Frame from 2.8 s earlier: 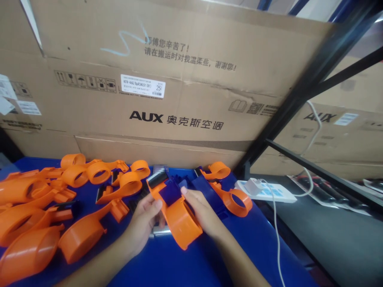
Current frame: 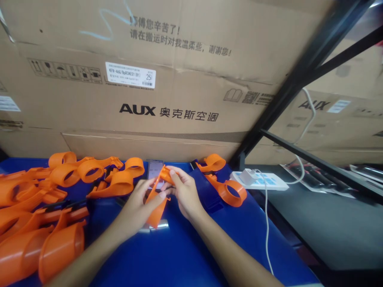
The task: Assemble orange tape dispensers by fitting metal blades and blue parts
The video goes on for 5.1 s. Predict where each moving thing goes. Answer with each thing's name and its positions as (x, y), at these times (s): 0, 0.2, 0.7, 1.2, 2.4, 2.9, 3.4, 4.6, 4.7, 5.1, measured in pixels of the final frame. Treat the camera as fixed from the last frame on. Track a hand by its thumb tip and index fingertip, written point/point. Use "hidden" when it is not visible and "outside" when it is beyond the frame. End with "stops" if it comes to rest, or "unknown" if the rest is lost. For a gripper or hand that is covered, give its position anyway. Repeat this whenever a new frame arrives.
orange tape dispenser body: (158, 201) (155, 208) (130, 213) hidden (128, 209) (144, 220) (144, 222) (144, 222) (146, 221) (151, 221)
metal blade: hidden hidden hidden hidden (168, 192) (169, 176) stops
left hand: (162, 188)/(161, 177) (157, 183)/(159, 178) (130, 174)/(142, 185) unknown
right hand: (171, 170)/(167, 167) (168, 171)/(162, 168) (164, 206)/(161, 207) (160, 211)/(157, 209) (174, 190)/(175, 193) (177, 177)/(176, 176) (178, 175)/(177, 174) (177, 177)/(176, 176) (176, 177)/(175, 177) (179, 175)/(177, 171)

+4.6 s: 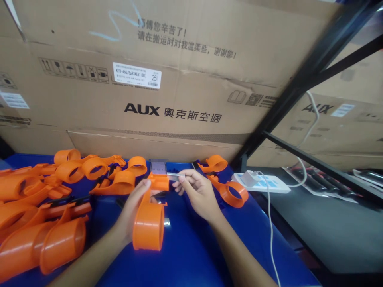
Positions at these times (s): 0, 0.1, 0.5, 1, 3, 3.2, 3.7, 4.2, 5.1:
orange tape dispenser body: (149, 218) (150, 217) (155, 217) (156, 215) (148, 214) (153, 216) (158, 221) (156, 229) (152, 229)
metal blade: (173, 175) (173, 176) (171, 175) (167, 173) (156, 173) (157, 174) hidden hidden hidden
black blade cover: hidden hidden hidden hidden (169, 190) (175, 175) (165, 181) (155, 185) (153, 186)
right hand: (180, 176)/(179, 175) (179, 176)/(178, 176) (182, 174)/(180, 171) (181, 177)/(176, 174) (173, 191)/(172, 187) (180, 182)/(177, 175) (173, 187)/(168, 177) (176, 189)/(171, 171) (174, 184)/(176, 184)

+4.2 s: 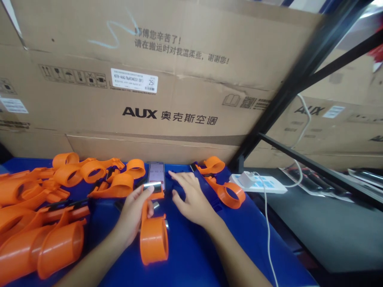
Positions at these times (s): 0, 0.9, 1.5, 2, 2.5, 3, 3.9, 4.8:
orange tape dispenser body: (154, 231) (150, 231) (153, 229) (157, 227) (156, 228) (154, 231) (157, 243) (152, 234)
small blue plastic cap: hidden (177, 183) (160, 184) (159, 185) (158, 186) (156, 189) (162, 200) hidden
left hand: (154, 186)/(155, 189) (150, 186)/(155, 191) (150, 183)/(154, 182) (152, 191)/(152, 183) (152, 190)/(153, 182) (149, 190)/(156, 190) (169, 203)/(170, 188) (150, 183)/(159, 191)
right hand: (174, 191)/(168, 173) (172, 186)/(174, 186) (166, 192)/(159, 174) (165, 195)/(158, 177) (165, 196)/(157, 176) (167, 194)/(157, 179) (165, 191)/(166, 184) (199, 175)/(203, 170)

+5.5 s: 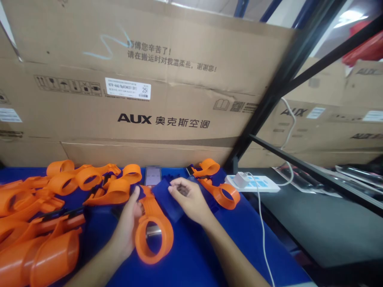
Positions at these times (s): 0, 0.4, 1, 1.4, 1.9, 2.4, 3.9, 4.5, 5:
orange tape dispenser body: (153, 230) (159, 222) (161, 216) (165, 216) (165, 214) (166, 216) (153, 195) (168, 222) (165, 185)
black blade cover: hidden hidden hidden hidden hidden hidden hidden (145, 191) (137, 183)
translucent blue plastic flap: (168, 199) (171, 192) (162, 193) (166, 196) (168, 194) (167, 195) (160, 205) (163, 195) (155, 179)
left hand: (143, 186)/(154, 190) (144, 188)/(150, 186) (146, 190)/(146, 186) (149, 192)/(145, 183) stops
right hand: (171, 184)/(172, 185) (173, 183)/(175, 186) (164, 200)/(156, 186) (161, 202)/(158, 183) (164, 201)/(159, 182) (162, 201)/(159, 183) (157, 215)/(159, 189) (172, 187)/(169, 201) (182, 177)/(173, 177)

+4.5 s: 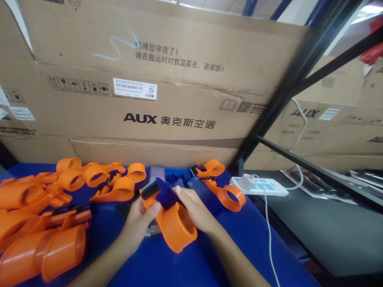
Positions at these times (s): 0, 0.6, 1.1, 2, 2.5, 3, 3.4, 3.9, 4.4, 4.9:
orange tape dispenser body: (172, 221) (170, 185) (174, 184) (113, 246) (107, 251) (102, 255) (105, 254) (104, 254) (84, 254) (34, 243)
orange tape dispenser body: hidden hidden hidden (20, 205) (20, 205) (23, 206) (25, 206) (17, 199) outside (66, 189)
orange tape dispenser body: hidden hidden hidden hidden hidden hidden (7, 226) (5, 217) (14, 195) (91, 199)
black blade cover: (150, 190) (142, 182) (149, 171) (94, 225) (83, 232) (78, 236) (79, 239) (80, 237) (69, 229) hidden
translucent blue plastic flap: (167, 195) (159, 178) (164, 175) hidden hidden hidden hidden hidden hidden hidden
left hand: (158, 200)/(159, 193) (151, 191)/(154, 203) (154, 190)/(158, 196) unknown
right hand: (176, 186)/(173, 201) (186, 177)/(177, 176) (189, 175)/(177, 174) (120, 226)/(125, 254) (115, 231)/(116, 249) (112, 237)/(114, 258) (112, 236)/(116, 257) (114, 235)/(124, 262) (93, 239)/(99, 261) outside/(50, 244)

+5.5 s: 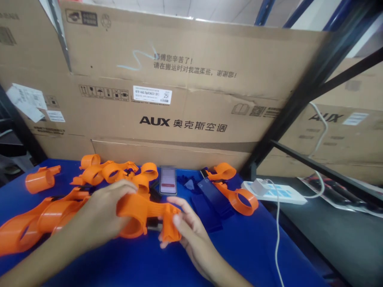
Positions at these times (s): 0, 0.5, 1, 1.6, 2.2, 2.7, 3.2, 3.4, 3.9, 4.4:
orange tape dispenser body: (144, 210) (156, 211) (173, 191) (171, 185) (179, 211) (160, 218) (160, 216) (162, 220) (161, 218) (171, 222)
orange tape dispenser body: (132, 227) (116, 249) (113, 249) (114, 237) (116, 225) stops
orange tape dispenser body: hidden (119, 189) (115, 194) (118, 190) (111, 200) stops
metal blade: hidden hidden hidden hidden hidden hidden hidden hidden (178, 198) (182, 187)
left hand: (121, 209)/(137, 196) (142, 225)/(138, 205) (129, 231)/(130, 203) (127, 205)/(130, 191) (175, 190)/(178, 189) (160, 197)/(159, 197) (157, 194)/(159, 203) (161, 196)/(163, 201) (158, 195)/(158, 205) (165, 198)/(166, 195)
right hand: (176, 211)/(169, 200) (175, 199)/(177, 199) (190, 186)/(189, 183) (189, 180)/(189, 176) (178, 182)/(176, 182) (178, 205)/(176, 206) (174, 207)/(171, 207) (177, 206)/(178, 209) (181, 201)/(181, 204) (188, 182)/(188, 182)

